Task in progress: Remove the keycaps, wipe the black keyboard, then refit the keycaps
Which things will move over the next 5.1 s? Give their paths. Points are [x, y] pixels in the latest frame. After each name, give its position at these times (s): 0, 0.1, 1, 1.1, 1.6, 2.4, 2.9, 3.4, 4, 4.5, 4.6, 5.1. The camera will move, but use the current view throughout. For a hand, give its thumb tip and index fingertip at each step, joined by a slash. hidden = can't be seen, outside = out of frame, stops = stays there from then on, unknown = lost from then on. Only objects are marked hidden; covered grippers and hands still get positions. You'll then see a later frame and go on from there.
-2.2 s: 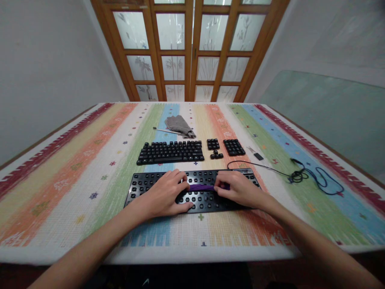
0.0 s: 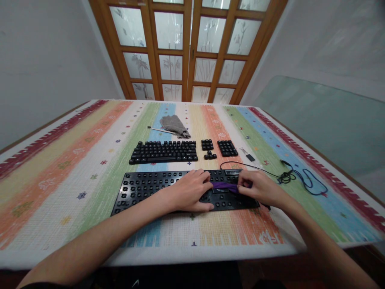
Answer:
purple cloth: [226, 186] [226, 186] [227, 186] [227, 186] [228, 186] [233, 186] [236, 188] [236, 184] [244, 185] [252, 183] [254, 181] [262, 180]
left hand: [213, 209]/[211, 190] [214, 208]/[211, 189] [218, 203]/[211, 189] [218, 204]/[211, 189] [219, 204]/[213, 189] [222, 205]/[216, 190] [225, 205]/[216, 191] [224, 205]/[217, 190] [226, 205]/[224, 188] [240, 208]/[234, 188] [243, 208]/[236, 188] [253, 204]/[244, 188]
right hand: [238, 186]/[242, 190] [238, 186]/[241, 189] [239, 185]/[243, 189] [239, 185]/[243, 189] [239, 185]/[244, 189] [243, 184]/[248, 189] [242, 190]/[247, 193] [242, 181]/[251, 193] [248, 180]/[258, 192] [256, 178]/[263, 190] [258, 176]/[262, 188] [267, 173]/[274, 189]

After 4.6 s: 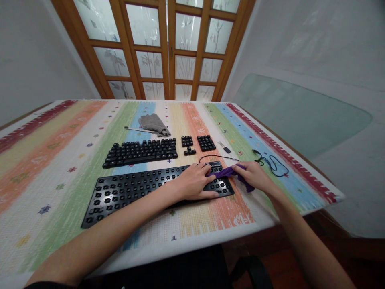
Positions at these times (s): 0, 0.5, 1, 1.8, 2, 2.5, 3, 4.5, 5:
purple cloth: [229, 171] [235, 170] [233, 163] [193, 172] [193, 174] [191, 175] [193, 175] [198, 174] [199, 174]
left hand: [219, 197]/[214, 180] [228, 192]/[221, 178] [221, 176]/[220, 169] [180, 175]/[184, 176] [179, 177]/[182, 180] [177, 179]/[181, 178] [176, 176]/[179, 175] [184, 190]/[183, 182] [184, 189]/[182, 187]
right hand: [232, 166]/[237, 177] [239, 162]/[246, 176] [231, 156]/[227, 166] [203, 168]/[196, 171] [195, 177]/[198, 175] [197, 175]/[198, 176] [202, 175]/[203, 175] [209, 172]/[215, 174] [210, 172]/[217, 174]

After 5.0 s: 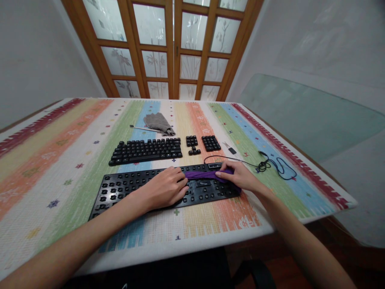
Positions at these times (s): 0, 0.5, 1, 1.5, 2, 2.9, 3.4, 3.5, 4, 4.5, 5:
purple cloth: [204, 174] [207, 173] [213, 173] [219, 172] [224, 171] [228, 172] [232, 172] [232, 172] [238, 172] [241, 172] [238, 163]
left hand: [188, 189]/[186, 187] [193, 186]/[190, 180] [197, 186]/[195, 178] [204, 186]/[199, 178] [211, 187]/[205, 177] [215, 187]/[212, 176] [221, 185]/[217, 175] [222, 185]/[217, 175] [227, 184]/[223, 174] [233, 184]/[227, 173] [223, 172]/[228, 158]
right hand: [215, 172]/[222, 175] [217, 171]/[224, 175] [224, 171]/[230, 174] [226, 170]/[232, 174] [233, 167]/[241, 172] [228, 170]/[233, 175] [231, 168]/[239, 171] [232, 167]/[240, 170] [238, 165]/[244, 166] [242, 163]/[248, 165] [247, 159]/[250, 164]

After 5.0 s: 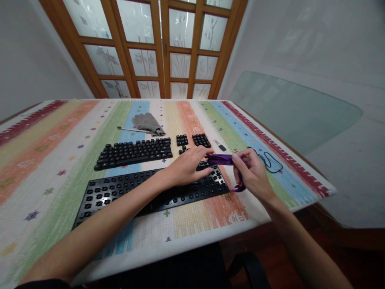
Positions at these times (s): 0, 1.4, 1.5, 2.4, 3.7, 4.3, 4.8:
purple cloth: [225, 160] [177, 190] [178, 191] [186, 188] [196, 185] [203, 182] [211, 179]
left hand: [211, 170]/[216, 156] [161, 195]/[163, 199] [162, 197]/[163, 201] [166, 198]/[165, 198] [177, 202]/[173, 196] [184, 202]/[182, 194] [194, 202]/[190, 191]
right hand: [233, 156]/[237, 161] [193, 187]/[188, 188] [193, 188]/[189, 188] [197, 184]/[202, 187] [209, 179]/[217, 183] [214, 176]/[221, 181] [221, 172]/[226, 178]

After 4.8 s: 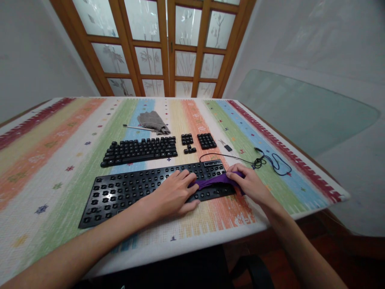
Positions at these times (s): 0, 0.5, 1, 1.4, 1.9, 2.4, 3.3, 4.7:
purple cloth: [217, 180] [219, 181] [219, 181] [220, 181] [221, 180] [229, 178] [224, 181] [244, 175]
left hand: [199, 202]/[195, 190] [201, 200]/[197, 191] [199, 197]/[196, 192] [200, 188]/[195, 191] [200, 191]/[197, 191] [208, 194]/[206, 189] [211, 194]/[209, 187] [230, 189]/[229, 181]
right hand: [227, 172]/[232, 179] [229, 175]/[234, 183] [230, 175]/[235, 183] [230, 175]/[234, 183] [230, 175]/[234, 183] [236, 171]/[244, 178] [228, 175]/[234, 183] [246, 166]/[251, 171]

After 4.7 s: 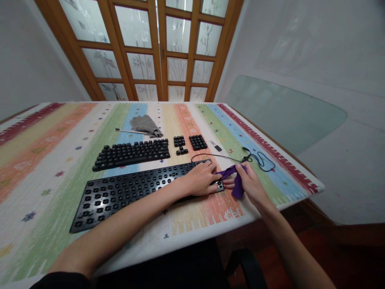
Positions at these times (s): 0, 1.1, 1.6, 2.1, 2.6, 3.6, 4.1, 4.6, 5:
purple cloth: [232, 173] [191, 188] [197, 187] [199, 187] [201, 186] [209, 183] [215, 182] [213, 182] [219, 180]
left hand: [219, 186]/[219, 179] [180, 196]/[184, 197] [182, 193]/[183, 196] [178, 198]/[180, 200] [180, 201]/[181, 199] [188, 200]/[189, 196] [195, 198]/[196, 194] [198, 196]/[199, 192] [203, 197]/[202, 190]
right hand: [234, 164]/[238, 169] [200, 184]/[195, 185] [206, 183]/[208, 185] [212, 181]/[219, 186] [214, 179]/[223, 186] [221, 176]/[229, 183] [225, 174]/[236, 180] [220, 177]/[225, 180] [227, 175]/[226, 176]

